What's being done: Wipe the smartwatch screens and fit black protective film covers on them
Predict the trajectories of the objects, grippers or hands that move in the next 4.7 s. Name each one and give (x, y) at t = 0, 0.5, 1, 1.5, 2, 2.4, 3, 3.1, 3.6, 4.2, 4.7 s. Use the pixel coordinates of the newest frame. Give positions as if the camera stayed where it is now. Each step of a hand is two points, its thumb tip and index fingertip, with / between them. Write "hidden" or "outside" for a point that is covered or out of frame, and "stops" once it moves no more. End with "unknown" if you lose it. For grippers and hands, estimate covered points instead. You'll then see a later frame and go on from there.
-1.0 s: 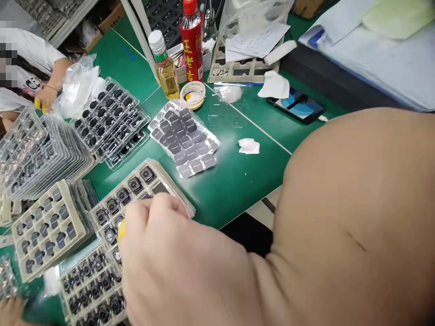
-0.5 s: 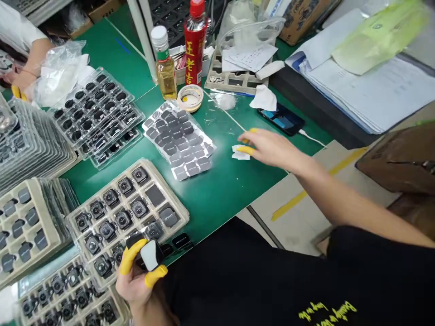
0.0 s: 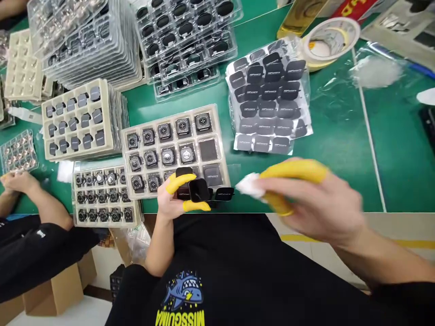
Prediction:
white wiping cloth: (249, 186) (202, 210) (220, 173) (197, 186) (212, 201) (197, 185) (213, 200) (211, 204) (218, 176) (210, 194) (216, 187)
black square smartwatch: (198, 190) (200, 197) (189, 195) (191, 203) (186, 199) (189, 205) (186, 203) (189, 203) (187, 205) (189, 207) (186, 209)
clear sheet of black film covers: (216, 192) (211, 198) (206, 203) hidden hidden hidden hidden hidden (204, 213) stops
left hand: (211, 211)/(194, 176) (207, 214)/(199, 186) (205, 217)/(186, 182) (204, 225)/(189, 187) (198, 226)/(182, 186) (200, 224)/(183, 188) (198, 228)/(183, 190) (200, 225)/(187, 190) (204, 229)/(181, 192) (204, 232)/(183, 193) (200, 237)/(180, 195)
right hand: (260, 179)/(252, 179) (207, 221)/(196, 216) (220, 187)/(204, 190) (196, 197)/(195, 201) (208, 216)/(192, 221) (194, 198)/(188, 200) (203, 214)/(192, 216) (202, 220)/(193, 223) (210, 192)/(201, 196) (206, 208)/(199, 209) (211, 205)/(191, 210)

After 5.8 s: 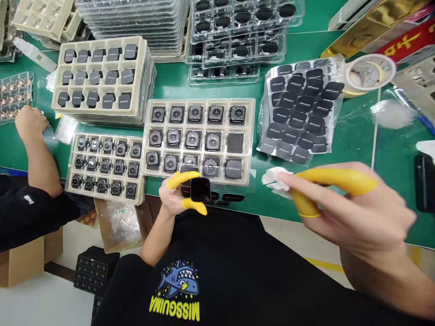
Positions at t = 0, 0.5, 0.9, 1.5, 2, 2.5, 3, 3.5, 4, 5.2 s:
white wiping cloth: (277, 181) (236, 203) (214, 184) (228, 193) (208, 202) (209, 177) (321, 157) (322, 174) stops
black square smartwatch: (200, 189) (209, 190) (208, 196) (204, 191) (202, 191) (196, 189) (196, 186) (207, 193) (204, 192) (197, 196)
clear sheet of black film covers: (221, 196) (223, 199) (221, 199) (218, 200) (214, 199) (210, 199) (216, 194) (223, 195) (223, 188) (212, 201)
left hand: (206, 219)/(197, 175) (209, 219)/(205, 175) (213, 225)/(205, 181) (208, 221)/(203, 177) (210, 216)/(201, 177) (201, 218)/(194, 176) (198, 220)/(194, 173) (212, 226)/(204, 179) (205, 220)/(203, 178) (205, 227)/(196, 181)
right hand: (292, 170)/(273, 167) (248, 223)/(237, 205) (230, 190)/(215, 188) (238, 202)/(223, 204) (222, 212)/(205, 214) (222, 185)/(206, 182) (323, 161)/(321, 158) unknown

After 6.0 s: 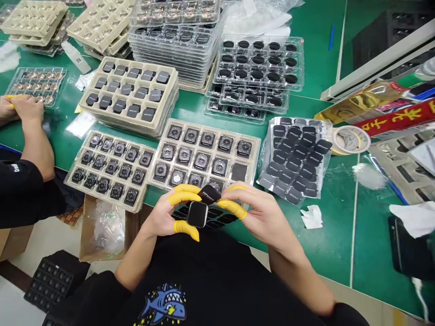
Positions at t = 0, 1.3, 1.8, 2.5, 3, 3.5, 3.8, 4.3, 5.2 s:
black square smartwatch: (197, 215) (199, 209) (194, 209) (198, 213) (203, 216) (204, 219) (206, 215) (207, 215) (203, 216)
clear sheet of black film covers: (214, 218) (215, 214) (211, 218) (212, 222) (217, 221) (218, 220) (220, 216) (222, 222) (220, 226)
black protective film cover: (209, 194) (208, 194) (203, 193) (205, 195) (206, 195) (207, 198) (213, 195) (215, 188) (217, 204)
left hand: (195, 248)/(200, 201) (200, 240)/(200, 196) (194, 236)/(193, 194) (199, 243)/(196, 198) (203, 245)/(204, 202) (206, 248)/(206, 203) (207, 243)/(207, 201) (208, 238)/(206, 199) (204, 246)/(202, 202)
right hand: (219, 202)/(219, 206) (223, 196)/(217, 182) (211, 203)/(212, 191) (212, 203)/(208, 202) (214, 201)/(211, 199) (216, 198)/(217, 202) (219, 186)/(222, 193) (226, 182)/(223, 187) (227, 208)/(224, 214)

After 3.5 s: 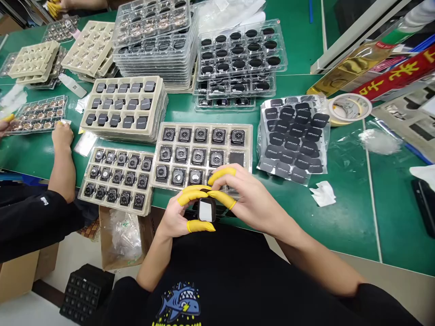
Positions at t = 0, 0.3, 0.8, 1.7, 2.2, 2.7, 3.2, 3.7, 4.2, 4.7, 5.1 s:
black square smartwatch: (207, 211) (208, 207) (209, 207) (206, 208) (200, 200) (201, 192) (201, 198) stops
clear sheet of black film covers: (220, 210) (221, 206) (224, 211) (223, 216) (218, 204) (219, 190) (217, 207) stops
black protective film cover: (206, 191) (210, 186) (211, 180) (216, 195) (233, 194) (239, 221) (203, 194) stops
left hand: (212, 238)/(206, 196) (212, 233)/(206, 194) (213, 229)/(206, 193) (210, 236)/(203, 196) (206, 226)/(197, 189) (201, 217)/(198, 180) (201, 219)/(200, 183) stops
right hand: (214, 189)/(215, 193) (215, 178)/(218, 183) (220, 172)/(217, 177) (226, 197)/(224, 203) (246, 195)/(245, 198) (244, 208)/(243, 207) (199, 188)/(212, 194) (205, 190)/(214, 195) stops

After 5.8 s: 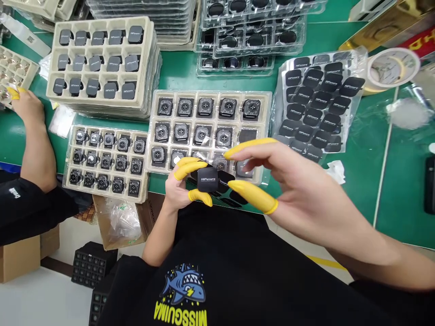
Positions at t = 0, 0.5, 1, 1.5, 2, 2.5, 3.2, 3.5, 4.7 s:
black square smartwatch: (207, 179) (212, 184) (207, 184) (205, 184) (246, 149) (249, 134) stops
black square smartwatch: (251, 108) (251, 108) (251, 108) (251, 108) (251, 108) (251, 108) (247, 105) (233, 153) (207, 169)
clear sheet of black film covers: (227, 192) (222, 211) (218, 207) (215, 206) (216, 179) (188, 184) (193, 183) (208, 170) (196, 176)
black protective film cover: (207, 179) (212, 183) (207, 184) (205, 184) (246, 149) (249, 134) stops
left hand: (208, 207)/(202, 165) (215, 211)/(206, 170) (209, 209)/(204, 170) (211, 205)/(203, 168) (202, 197)/(195, 167) (169, 183)/(162, 183) (175, 179)/(182, 176) (195, 181)/(198, 163) (216, 185)/(204, 153)
right hand: (228, 183)/(225, 165) (201, 189)/(213, 180) (202, 175)/(217, 183) (203, 173)/(215, 185) (247, 141)/(241, 147) (253, 122)/(247, 128) (251, 107)/(252, 104) (233, 145)/(231, 137) (211, 161)/(203, 159)

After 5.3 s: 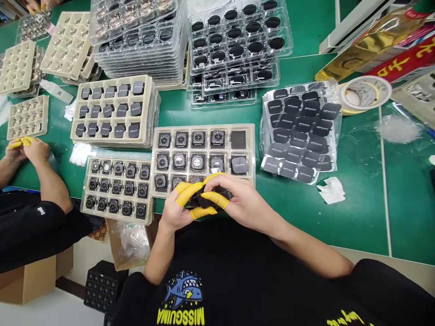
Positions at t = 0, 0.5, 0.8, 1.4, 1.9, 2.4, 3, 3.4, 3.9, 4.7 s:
white wiping cloth: (331, 190) (331, 190) (331, 190) (331, 190) (318, 191) (215, 214) (230, 184) (211, 214) (224, 182) (228, 196)
black square smartwatch: (206, 198) (187, 207) (196, 207) (192, 200) (215, 199) (215, 203) (206, 202) (211, 204) (203, 200) (197, 201)
clear sheet of black film covers: (196, 204) (208, 206) (215, 210) (213, 202) (240, 204) (226, 196) (225, 216) (224, 213) (224, 211) (218, 206)
left hand: (213, 213)/(202, 185) (195, 221)/(182, 194) (197, 217)/(184, 190) (198, 211)/(183, 188) (217, 219)/(211, 186) (218, 222)/(217, 193) (207, 223)/(204, 189) (213, 228)/(210, 192) (205, 221)/(199, 189) (200, 224)/(194, 188)
right hand: (207, 191)/(205, 195) (341, 152)/(346, 152) (416, 110)/(419, 113) (361, 157)/(366, 153) (319, 192)/(322, 190) (229, 222)/(215, 217) (250, 193)/(221, 186) (225, 225)/(209, 227) (242, 195)/(214, 190) (250, 199)/(222, 194)

